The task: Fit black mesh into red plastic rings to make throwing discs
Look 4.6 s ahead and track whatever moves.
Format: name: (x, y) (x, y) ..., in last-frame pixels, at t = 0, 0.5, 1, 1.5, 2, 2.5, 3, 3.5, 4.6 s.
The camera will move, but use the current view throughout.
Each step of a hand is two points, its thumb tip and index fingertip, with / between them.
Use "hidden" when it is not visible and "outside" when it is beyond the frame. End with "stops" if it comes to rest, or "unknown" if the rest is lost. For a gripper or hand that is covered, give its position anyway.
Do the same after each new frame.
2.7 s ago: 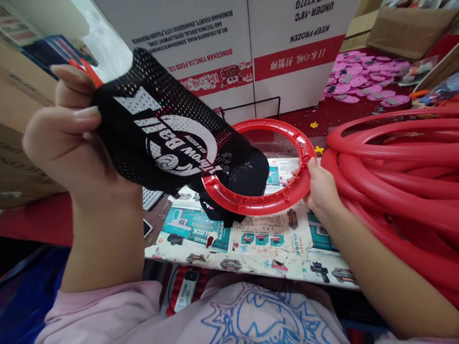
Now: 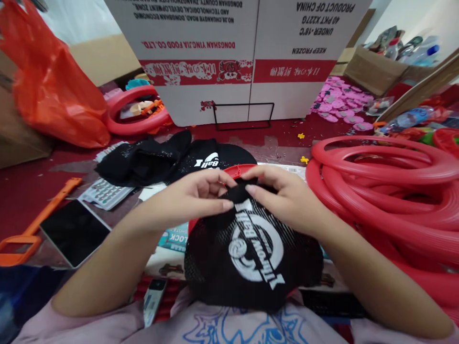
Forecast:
red plastic ring: (251, 229) (249, 235) (251, 235) (250, 235) (249, 240) (249, 243) stops
black mesh disc with white logo: (252, 248) (239, 226) (239, 226) (240, 228) (239, 231) stops
left hand: (234, 205)/(235, 193) (223, 178)/(222, 181) (224, 177)/(222, 182) (223, 179)/(220, 184) (219, 184)/(217, 188) (228, 182)/(229, 184) (227, 180)/(225, 185) (227, 179)/(224, 184) (233, 176)/(238, 177)
right hand: (250, 189)/(241, 183) (243, 186)/(229, 184) (241, 189)/(228, 182) (241, 191)/(227, 181) (237, 194)/(224, 186) (240, 187)/(231, 185) (242, 184)/(231, 182) (242, 185)/(231, 181) (245, 189)/(237, 189)

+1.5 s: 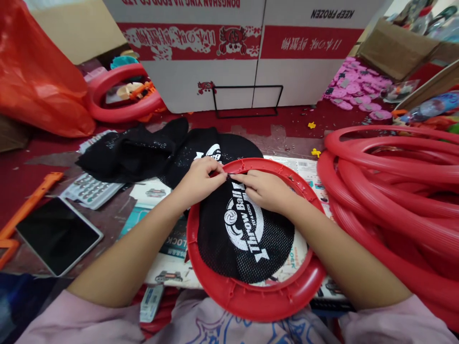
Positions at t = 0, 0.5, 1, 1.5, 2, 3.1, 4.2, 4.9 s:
red plastic ring: (257, 238) (256, 244) (256, 247) (254, 247) (254, 246) (255, 251) (251, 257) (247, 264)
black mesh disc with white logo: (245, 229) (243, 233) (243, 236) (243, 234) (244, 231) (242, 235) (242, 236) (238, 239)
left hand: (226, 174)/(222, 180) (220, 180)/(219, 184) (231, 177)/(232, 179) (230, 175)/(228, 181) (230, 174)/(227, 180) (237, 171)/(242, 172) (231, 182)/(229, 188) (232, 186)/(237, 186)
right hand: (246, 187)/(230, 176) (241, 192)/(226, 182) (244, 184)/(234, 181) (248, 181)/(234, 177) (247, 181)/(234, 176) (251, 186)/(242, 186) (245, 186)/(243, 187) (252, 192)/(242, 191)

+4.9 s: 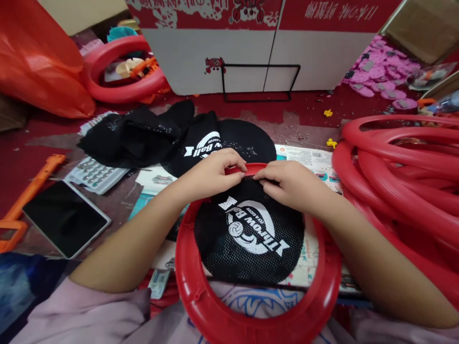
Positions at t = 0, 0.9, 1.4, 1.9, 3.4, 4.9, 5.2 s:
red plastic ring: (258, 256) (256, 258) (258, 257) (263, 255) (246, 260) (250, 260) (250, 261)
left hand: (243, 175)/(248, 175) (243, 175)/(242, 181) (241, 175)/(244, 178) (251, 185)/(265, 182) (231, 184)/(240, 161) (245, 175)/(242, 181) (245, 175)/(242, 180)
right hand: (264, 183)/(252, 182) (260, 183)/(254, 182) (268, 192)/(259, 193) (278, 181)/(267, 180) (272, 192)/(261, 191) (267, 186)/(255, 181) (267, 185)/(255, 179)

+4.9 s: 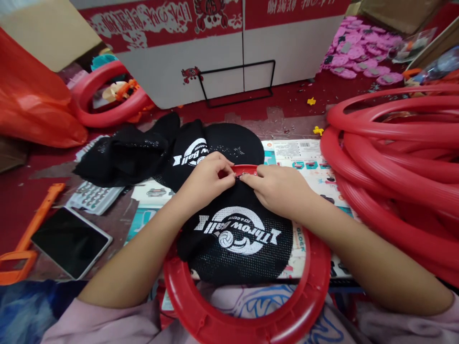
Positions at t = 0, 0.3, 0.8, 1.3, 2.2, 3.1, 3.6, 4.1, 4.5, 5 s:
red plastic ring: (247, 258) (247, 258) (247, 254) (248, 253) (248, 255) (252, 240) (256, 255) (256, 258) stops
left hand: (232, 175)/(230, 182) (233, 176)/(230, 181) (236, 184)/(248, 181) (237, 187)/(252, 178) (237, 186)/(251, 178) (220, 174)/(222, 152) (234, 176)/(238, 173) (234, 180)/(232, 184) (231, 178)/(229, 184) (230, 181)/(229, 186)
right hand: (255, 183)/(244, 180) (255, 182)/(244, 178) (267, 184)/(258, 185) (268, 180)/(263, 181) (267, 180)/(264, 182) (262, 186)/(260, 190) (255, 188)/(248, 187) stops

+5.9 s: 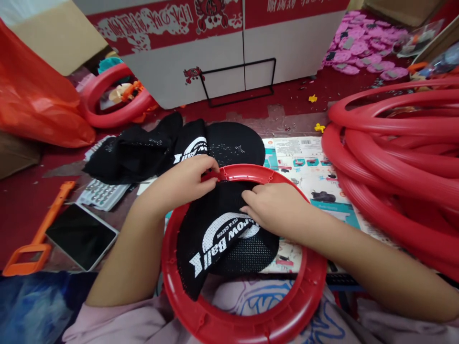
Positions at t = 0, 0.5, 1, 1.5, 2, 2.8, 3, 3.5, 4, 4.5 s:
red plastic ring: (244, 254) (250, 255) (250, 253) (249, 251) (250, 250) (251, 250) stops
black mesh disc with white logo: (225, 234) (228, 233) (229, 233) (229, 229) stops
left hand: (215, 179)/(220, 178) (234, 178)/(236, 179) (229, 178)/(229, 182) (229, 175)/(226, 181) (230, 173)/(224, 180) (233, 174)/(239, 172) (236, 179)/(245, 178) (237, 177)/(248, 180) (238, 177)/(249, 179) (238, 182)/(247, 175)
right hand: (244, 208)/(252, 205) (256, 195)/(257, 198) (252, 193)/(241, 194) (253, 187)/(243, 183) (254, 186)/(245, 181) (258, 184)/(252, 185) (259, 181)/(252, 181) (259, 178)/(253, 177) (259, 178)/(257, 178) (263, 185)/(262, 188)

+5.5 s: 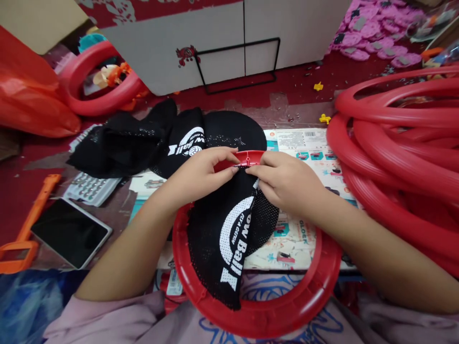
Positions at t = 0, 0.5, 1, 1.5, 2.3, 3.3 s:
black mesh disc with white logo: (231, 231) (230, 234) (230, 235) (226, 240) stops
left hand: (236, 169)/(241, 168) (235, 165)/(230, 173) (233, 167)/(229, 174) (228, 167)/(232, 165) (240, 170)/(242, 173) (236, 167)/(234, 173)
right hand: (259, 175)/(248, 173) (259, 172)/(251, 172) (258, 172)/(248, 171) (260, 194)/(253, 193) (259, 178)/(256, 180) (260, 175)/(256, 176)

